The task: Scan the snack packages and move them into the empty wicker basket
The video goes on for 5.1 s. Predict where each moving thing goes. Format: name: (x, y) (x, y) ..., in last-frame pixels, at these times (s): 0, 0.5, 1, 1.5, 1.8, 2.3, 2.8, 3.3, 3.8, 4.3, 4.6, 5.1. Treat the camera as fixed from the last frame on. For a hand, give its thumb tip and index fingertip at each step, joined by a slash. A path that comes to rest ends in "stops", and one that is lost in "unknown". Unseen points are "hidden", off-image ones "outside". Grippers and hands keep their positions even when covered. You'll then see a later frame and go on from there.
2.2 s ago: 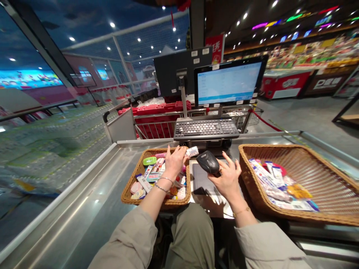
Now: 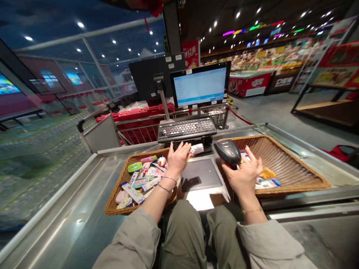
black handheld barcode scanner: (228, 152) (260, 153) (278, 157) (253, 154) (232, 152) (210, 151) (203, 154) (202, 155) (199, 157) (193, 160) (191, 162) (191, 163)
small white snack packet: (197, 149) (219, 154) (244, 157) hidden hidden hidden hidden hidden hidden hidden hidden hidden
pink candy tube with green cap: (149, 159) (149, 159) (149, 159) (149, 159) (149, 159) (149, 159) (150, 159) (156, 156) (162, 153) (168, 152) (171, 151) (173, 151)
left hand: (191, 154)/(192, 145) (212, 156)/(214, 148) (235, 157)/(239, 148) (210, 160)/(211, 149) (182, 158)/(183, 148) (149, 162)/(150, 154) (144, 161)/(147, 162) (153, 159)/(153, 158) (155, 157)/(160, 153) (163, 156)/(167, 151) (165, 155)/(169, 150) (167, 155)/(172, 150)
right hand: (223, 161)/(228, 160) (251, 162)/(258, 164) (268, 165)/(276, 165) (246, 162)/(252, 163) (227, 161)/(232, 160) (207, 159)/(211, 158) (201, 162)/(205, 162) (201, 163)/(204, 163) (197, 165)/(200, 166) (194, 168)/(196, 167) stops

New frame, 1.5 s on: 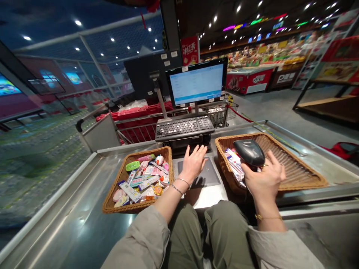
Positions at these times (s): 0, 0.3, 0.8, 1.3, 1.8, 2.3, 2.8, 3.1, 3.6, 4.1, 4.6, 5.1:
black handheld barcode scanner: (249, 152) (228, 150) (206, 150) (200, 152) (199, 154) (195, 156) (189, 159) (188, 161) (187, 161) (188, 162) (198, 158) (221, 154)
pink candy tube with green cap: (147, 158) (147, 158) (147, 158) (148, 158) (153, 155) (159, 152) (165, 151) (167, 150) (169, 150) (170, 150) (174, 147) (191, 147)
left hand: (206, 159)/(208, 148) (179, 157)/(180, 147) (147, 161)/(147, 153) (142, 160)/(144, 161) (151, 158)/(151, 157) (152, 156)/(158, 152) (160, 156)/(164, 150) (162, 154)/(166, 149) (164, 154)/(168, 149) (165, 153)/(170, 148) (169, 151)/(174, 146) (183, 149)/(188, 145)
right hand: (242, 161)/(248, 162) (223, 159)/(228, 159) (203, 158)/(207, 157) (197, 161)/(202, 161) (197, 162)/(201, 162) (194, 164)/(197, 164) (191, 167)/(192, 165) (190, 168)/(190, 166) (190, 169)/(190, 167) (191, 169)/(191, 168) (198, 166)/(199, 163) (218, 162)/(223, 162)

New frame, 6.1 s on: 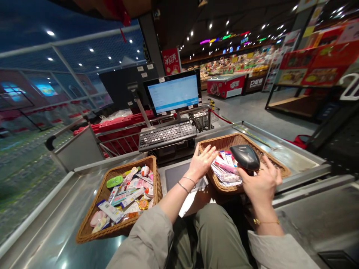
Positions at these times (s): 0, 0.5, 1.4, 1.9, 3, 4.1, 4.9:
black handheld barcode scanner: (246, 158) (219, 156) (192, 161) (192, 162) (177, 170) (176, 172) (193, 165)
white and orange egg-shaped candy: (145, 171) (145, 171) (146, 171) (146, 171) (154, 161) (159, 158) (168, 155)
left hand: (211, 160)/(218, 153) (175, 166)/(180, 157) (147, 174)/(148, 168) (145, 174)/(147, 169) (158, 166)/(153, 155) (164, 165)/(158, 152) (173, 163)/(167, 149)
right hand: (237, 165)/(244, 166) (215, 164)/(220, 164) (191, 169)/(194, 167) (190, 170)/(194, 167) (180, 178)/(179, 172) (180, 179)/(179, 175) (192, 173)/(195, 167)

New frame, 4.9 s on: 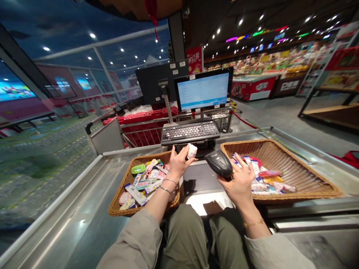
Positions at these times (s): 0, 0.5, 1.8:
black handheld barcode scanner: (219, 164) (255, 161) (247, 160)
white and orange egg-shaped candy: (192, 151) (212, 151) hidden
left hand: (196, 159)/(191, 145) (215, 161)/(213, 146) (210, 161)/(208, 148)
right hand: (218, 172)/(222, 166) (247, 170)/(255, 167) (240, 169)/(248, 166)

